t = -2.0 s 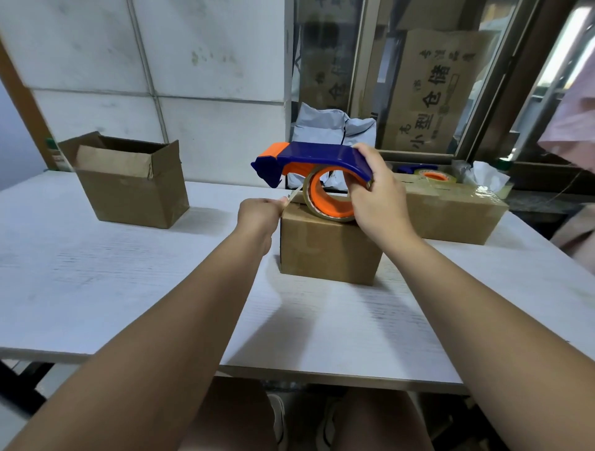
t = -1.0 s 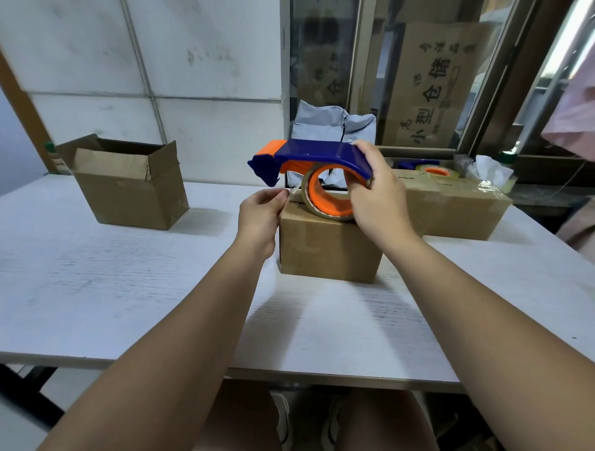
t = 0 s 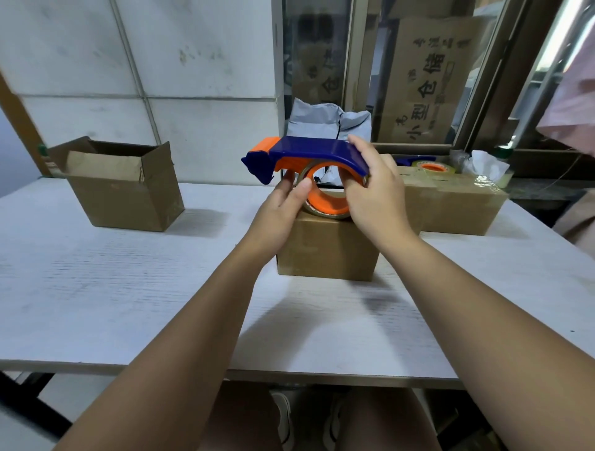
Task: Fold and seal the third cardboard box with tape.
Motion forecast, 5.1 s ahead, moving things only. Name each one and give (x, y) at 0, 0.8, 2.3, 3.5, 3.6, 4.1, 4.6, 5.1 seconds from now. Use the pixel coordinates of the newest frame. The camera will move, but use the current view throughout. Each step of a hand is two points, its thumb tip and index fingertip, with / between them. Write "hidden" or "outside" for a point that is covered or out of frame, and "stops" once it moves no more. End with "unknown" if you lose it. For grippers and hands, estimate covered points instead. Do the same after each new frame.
blue and orange tape dispenser: (316, 167) (307, 162) (350, 150) (402, 147) (398, 150) (410, 164) (422, 198) (423, 207)
small closed cardboard box: (327, 242) (344, 244) (348, 237) stops
left hand: (313, 178)/(312, 174) (313, 184)/(307, 182) (337, 200)/(312, 168) (337, 200)/(324, 171) (337, 200)/(325, 172) (334, 201)/(325, 176) (335, 202)/(330, 180) (339, 207)/(328, 185)
right hand: (345, 171)/(353, 132) (321, 164)/(298, 119) (362, 177)/(349, 128) (394, 188)/(398, 151) (400, 185)/(397, 145) (430, 176)/(412, 142) (433, 216)/(421, 183) (431, 235)/(420, 193)

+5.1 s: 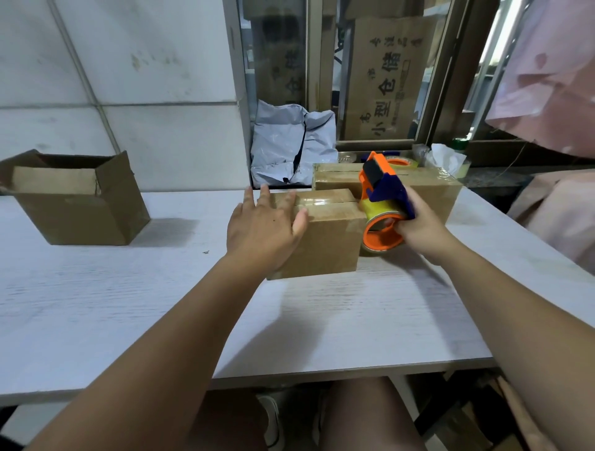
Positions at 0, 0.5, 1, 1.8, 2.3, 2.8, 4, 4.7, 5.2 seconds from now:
blue and orange tape dispenser: (384, 202) (336, 209) (342, 207) (368, 218) (369, 220) (370, 205) (375, 227) (379, 264) (384, 236)
small closed cardboard box: (316, 236) (263, 244) (259, 239) (263, 241) (262, 242) (249, 234) (245, 230) (255, 229) (268, 231)
left hand: (302, 208)/(291, 187) (289, 203)/(278, 187) (310, 197)/(290, 192) (299, 193)/(289, 194) (316, 190)/(296, 191) (325, 222)/(327, 182) (346, 242)/(327, 219) (331, 268)/(315, 234) (314, 197)/(319, 200)
right hand: (393, 229)/(380, 189) (349, 232)/(341, 205) (336, 233)/(344, 204) (388, 233)/(379, 212) (387, 212)/(350, 177) (367, 191)/(332, 175) (384, 209)/(371, 217) (401, 263)/(383, 266) unknown

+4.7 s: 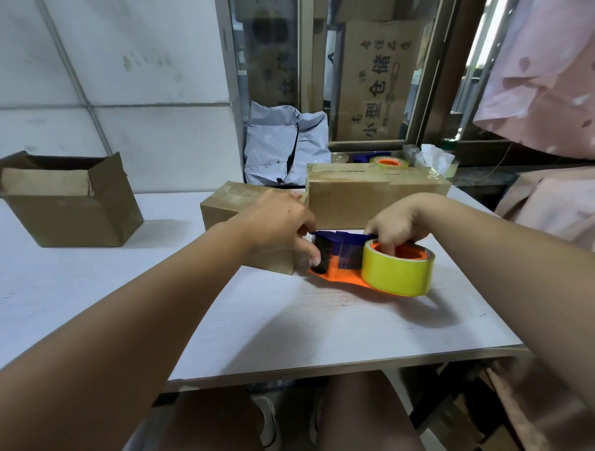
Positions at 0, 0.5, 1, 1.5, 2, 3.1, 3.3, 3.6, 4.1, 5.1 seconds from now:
blue and orange tape dispenser: (372, 262) (377, 234) (381, 206) (362, 192) (318, 158) (283, 170) (280, 172) (284, 172) (303, 175) (327, 199)
small closed cardboard box: (251, 228) (264, 230) (270, 235) (261, 223) (240, 227) stops
left hand: (326, 266)/(310, 234) (308, 197)/(313, 200) (288, 200)/(308, 199) (282, 215)/(284, 197) (319, 143)/(265, 122) (232, 181)/(238, 189) (230, 190)/(234, 187) (213, 178)/(219, 187) (215, 194)/(216, 206) (223, 203)/(221, 217)

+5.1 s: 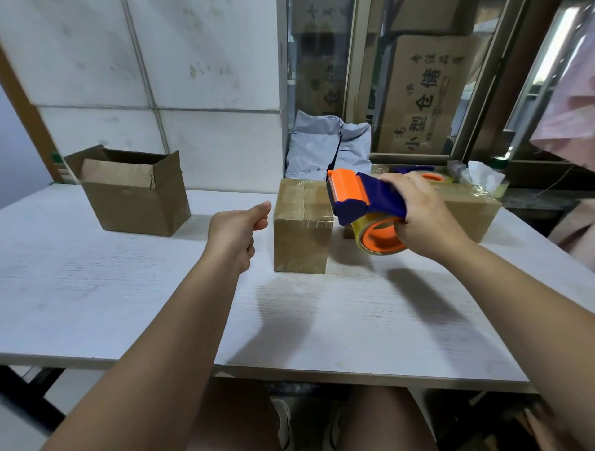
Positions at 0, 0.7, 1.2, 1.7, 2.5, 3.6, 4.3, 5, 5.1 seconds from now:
blue and orange tape dispenser: (370, 208) (367, 219) (361, 229) (358, 233) (354, 235) (356, 211) (350, 217) (343, 234) (340, 235)
small closed cardboard box: (303, 226) (303, 226) (303, 226) (303, 226) (297, 229) (293, 220) (285, 217) (282, 212) (281, 213)
left hand: (270, 203)/(267, 216) (273, 214)/(270, 225) (270, 210)/(267, 225) (275, 234)/(270, 244) (299, 247)/(282, 217) (303, 233)/(292, 218) (291, 232)/(279, 215) (300, 247)/(284, 199) (303, 255)/(292, 196)
right hand: (397, 219)/(376, 176) (395, 227)/(371, 191) (384, 243)/(362, 204) (377, 250)/(358, 211) (369, 250)/(354, 211) (371, 235)/(366, 194) (365, 239)/(360, 203) (365, 232)/(343, 207) (362, 229)/(338, 207)

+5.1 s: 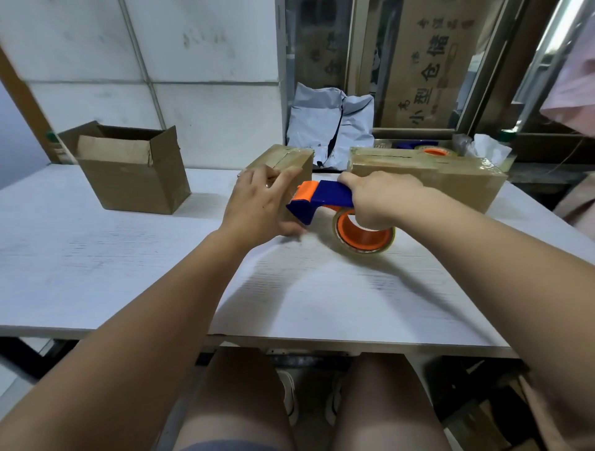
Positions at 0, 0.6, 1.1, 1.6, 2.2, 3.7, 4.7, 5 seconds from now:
blue and orange tape dispenser: (342, 208) (349, 215) (353, 239) (358, 233) (381, 232) (389, 233) stops
small closed cardboard box: (282, 182) (288, 184) (291, 185) (295, 188) (296, 186) (296, 185) (293, 188) (292, 189)
left hand: (305, 230)/(293, 170) (308, 230)/(307, 192) (308, 238)/(303, 198) (307, 207)/(302, 193) (304, 201)/(283, 206) (306, 191)/(307, 166) (262, 180)/(284, 186) (259, 184)/(281, 189)
right hand: (364, 202)/(340, 181) (357, 203)/(341, 196) (385, 234)/(363, 235) (382, 251)/(357, 247) (392, 249)/(379, 258) (400, 231)/(394, 209) (304, 195)/(323, 171) (299, 207)/(322, 184)

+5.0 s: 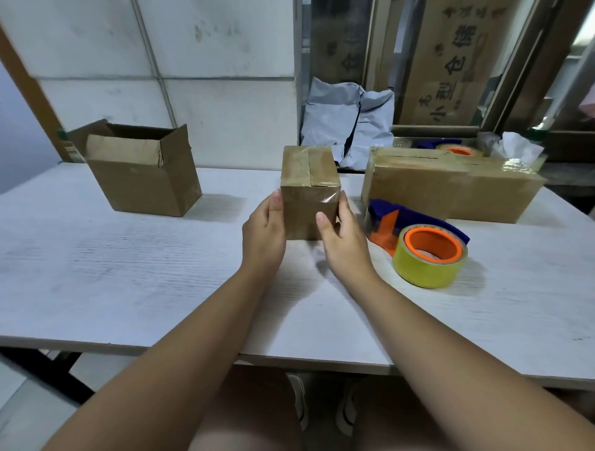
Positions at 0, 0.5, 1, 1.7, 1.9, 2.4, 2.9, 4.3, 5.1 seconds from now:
left hand: (275, 188)/(298, 193) (277, 197)/(288, 194) (292, 211)/(298, 186) (297, 204)/(294, 187) (303, 208)/(293, 188) (287, 205)/(291, 192) (285, 200)/(289, 184) (315, 202)/(314, 193) (293, 199)/(302, 195)
right hand: (317, 212)/(341, 188) (336, 203)/(345, 181) (326, 208)/(334, 185) (331, 200)/(331, 200) (333, 199)/(335, 201) (337, 196)/(341, 196) (335, 198)/(343, 196) (324, 217)/(338, 188) (339, 206)/(329, 190)

